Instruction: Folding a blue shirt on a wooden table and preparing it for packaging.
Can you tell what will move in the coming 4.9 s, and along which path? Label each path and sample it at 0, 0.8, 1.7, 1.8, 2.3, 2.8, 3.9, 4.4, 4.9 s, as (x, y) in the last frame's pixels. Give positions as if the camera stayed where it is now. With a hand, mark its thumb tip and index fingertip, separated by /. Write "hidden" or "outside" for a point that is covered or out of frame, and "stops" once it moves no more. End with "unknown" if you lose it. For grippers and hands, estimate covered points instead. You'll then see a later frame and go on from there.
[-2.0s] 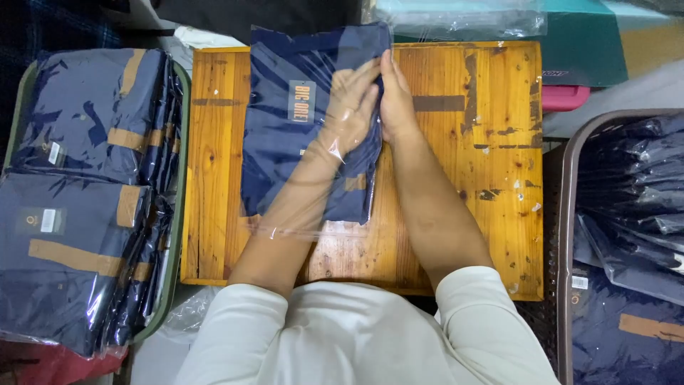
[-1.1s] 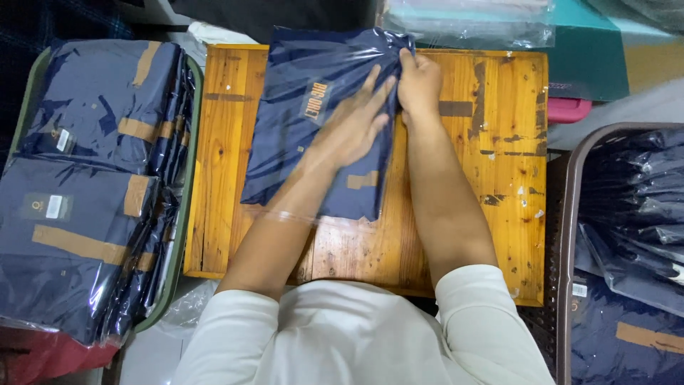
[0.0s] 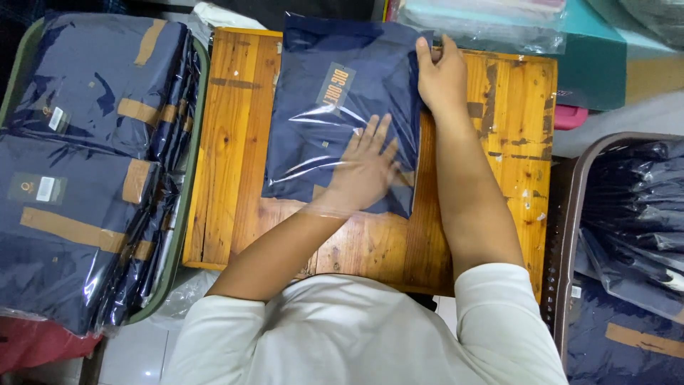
left hand: (397, 162)/(399, 138) (413, 172)/(410, 130) (349, 188)/(357, 167) (338, 140)/(329, 92) (326, 99)/(313, 69) (344, 69)/(326, 33) (330, 109)/(311, 71) (360, 139)/(346, 139) (281, 319)/(315, 304)
right hand: (421, 40)/(444, 33) (424, 81)/(440, 66) (408, 95)/(409, 72) (382, 108)/(398, 73) (401, 67)/(412, 44) (357, 72)/(394, 33) (373, 102)/(393, 67) (368, 108)/(388, 70) (366, 107)/(389, 70)

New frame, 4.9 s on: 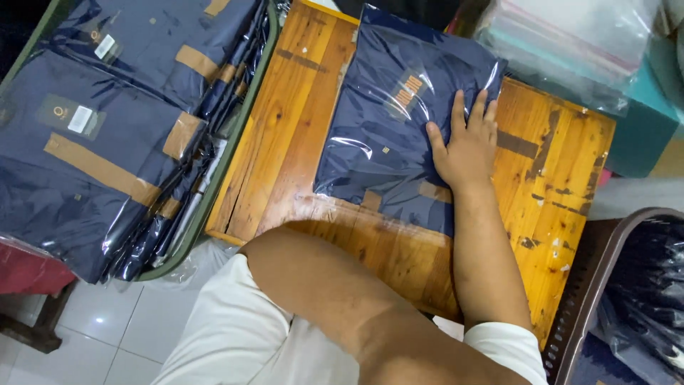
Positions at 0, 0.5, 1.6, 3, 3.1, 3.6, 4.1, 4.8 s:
navy shirt in clear plastic bag: (406, 125) (408, 125) (410, 124) (410, 127) (411, 126) (373, 115) (398, 152) (410, 155)
left hand: (414, 355)/(448, 345) (402, 350)/(448, 355) (359, 148)/(353, 102) (357, 129)/(354, 118) (359, 129)/(361, 117) (381, 77)/(356, 70) (472, 128)/(457, 90) (351, 148)/(338, 104)
right hand: (429, 124)/(459, 94) (430, 124)/(460, 95) (408, 164)/(437, 123) (427, 186)/(473, 148) (381, 233)/(429, 155) (382, 199)/(373, 222) (453, 202)/(445, 192) (475, 190)/(500, 181)

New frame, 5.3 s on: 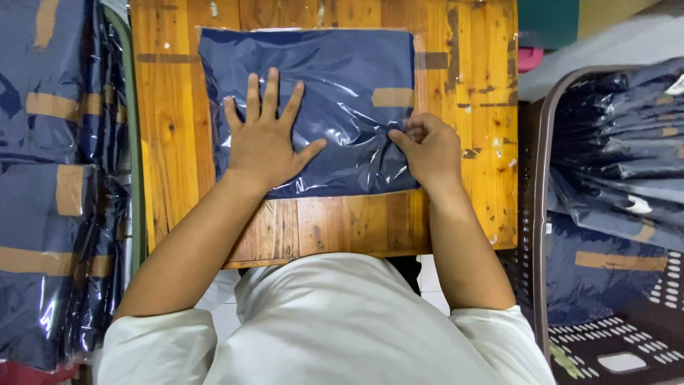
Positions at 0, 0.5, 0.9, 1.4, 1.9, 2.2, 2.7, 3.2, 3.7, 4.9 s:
navy shirt in clear plastic bag: (312, 112) (301, 109) (302, 108) (305, 108) (309, 108) (305, 109) (304, 112) (301, 109) (299, 109) (298, 118)
left hand: (327, 138)/(300, 82) (400, 201)/(410, 132) (392, 167)/(407, 156) (389, 176)/(401, 174) (400, 176)/(397, 174) (401, 171)/(396, 156) (401, 125)/(400, 123) (397, 116)/(400, 108) (395, 110)/(383, 108) (406, 38)/(410, 17)
right hand: (392, 133)/(401, 128) (404, 145)/(403, 143) (398, 174)/(403, 166) (396, 181)/(405, 175) (399, 191)/(393, 179) (396, 189)/(394, 183) (423, 125)/(433, 100) (401, 129)/(419, 92) (404, 118)/(409, 86) (430, 68)/(424, 58)

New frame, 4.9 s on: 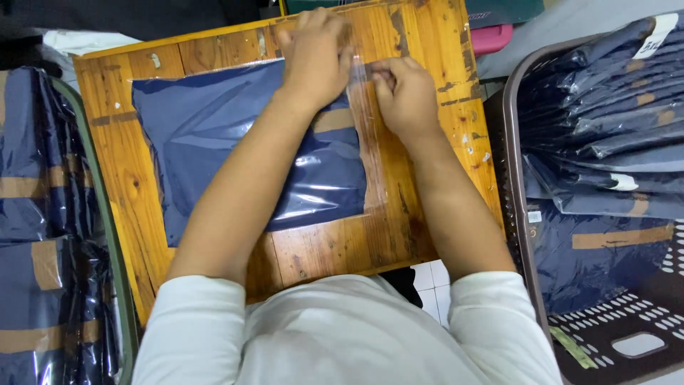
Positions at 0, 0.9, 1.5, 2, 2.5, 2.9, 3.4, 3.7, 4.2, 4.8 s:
navy shirt in clear plastic bag: (256, 149) (252, 145) (249, 146) (255, 146) (256, 147) (259, 149) (267, 155) (288, 149) (303, 183) (305, 185)
thin adhesive backing strip: (370, 134) (363, 127) (395, 101) hidden hidden hidden hidden hidden hidden hidden
left hand: (349, 49)/(349, 29) (339, 42)/(353, 54) (359, 52)/(346, 57) (341, 41)/(341, 53) (303, 54)/(290, 41) (242, 96)/(222, 60) (207, 125)/(182, 89) (207, 173)/(199, 173) (203, 129)/(193, 132) (237, 95)/(238, 95)
right hand: (379, 75)/(372, 66) (351, 50)/(355, 55) (456, 26)/(451, 19) (445, 50)/(450, 31) (386, 95)/(404, 67) (374, 107)/(419, 57) (350, 166)/(365, 148) (352, 76)/(378, 55) (359, 50)/(368, 24) (313, 83)/(325, 81)

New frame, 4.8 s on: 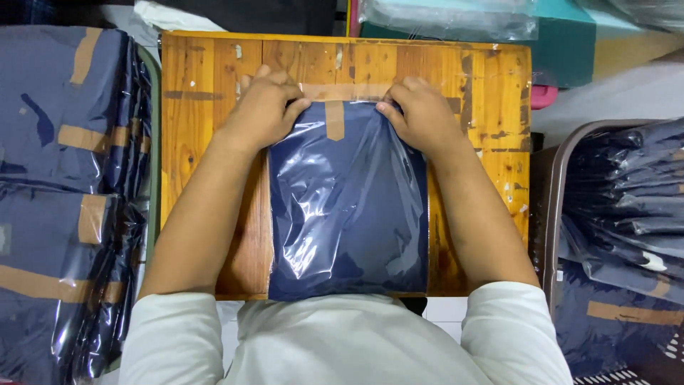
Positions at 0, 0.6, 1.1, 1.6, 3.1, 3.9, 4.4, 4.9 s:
left hand: (308, 101)/(307, 101) (311, 103)/(307, 76) (317, 108)/(326, 85) (321, 96)/(325, 103) (332, 107)/(329, 103) (327, 110)/(325, 106) (325, 112)/(325, 107) (339, 114)/(338, 101)
right hand: (380, 105)/(390, 106) (374, 93)/(377, 70) (381, 88)/(371, 77) (366, 109)/(368, 100) (403, 105)/(403, 98) (418, 106)/(413, 100) (409, 118)/(403, 85) (408, 108)/(407, 94)

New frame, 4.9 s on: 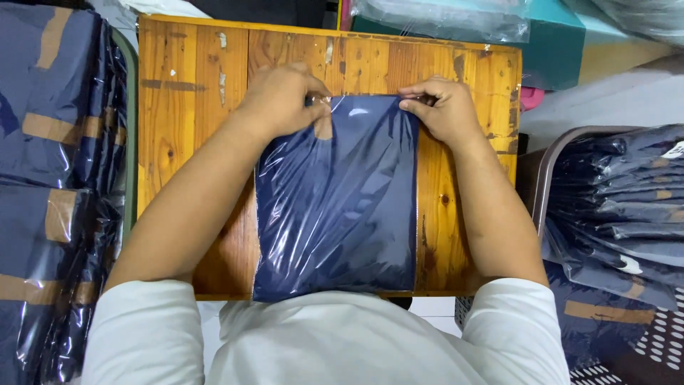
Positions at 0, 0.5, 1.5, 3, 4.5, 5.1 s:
left hand: (329, 109)/(329, 96) (339, 94)/(341, 81) (344, 91)/(343, 101) (343, 122)/(351, 107) (270, 74)/(273, 76) (301, 96)/(303, 72)
right hand: (400, 105)/(399, 91) (401, 101)/(398, 86) (405, 99)/(409, 105) (428, 128)/(415, 116) (307, 80)/(312, 86) (315, 97)/(316, 85)

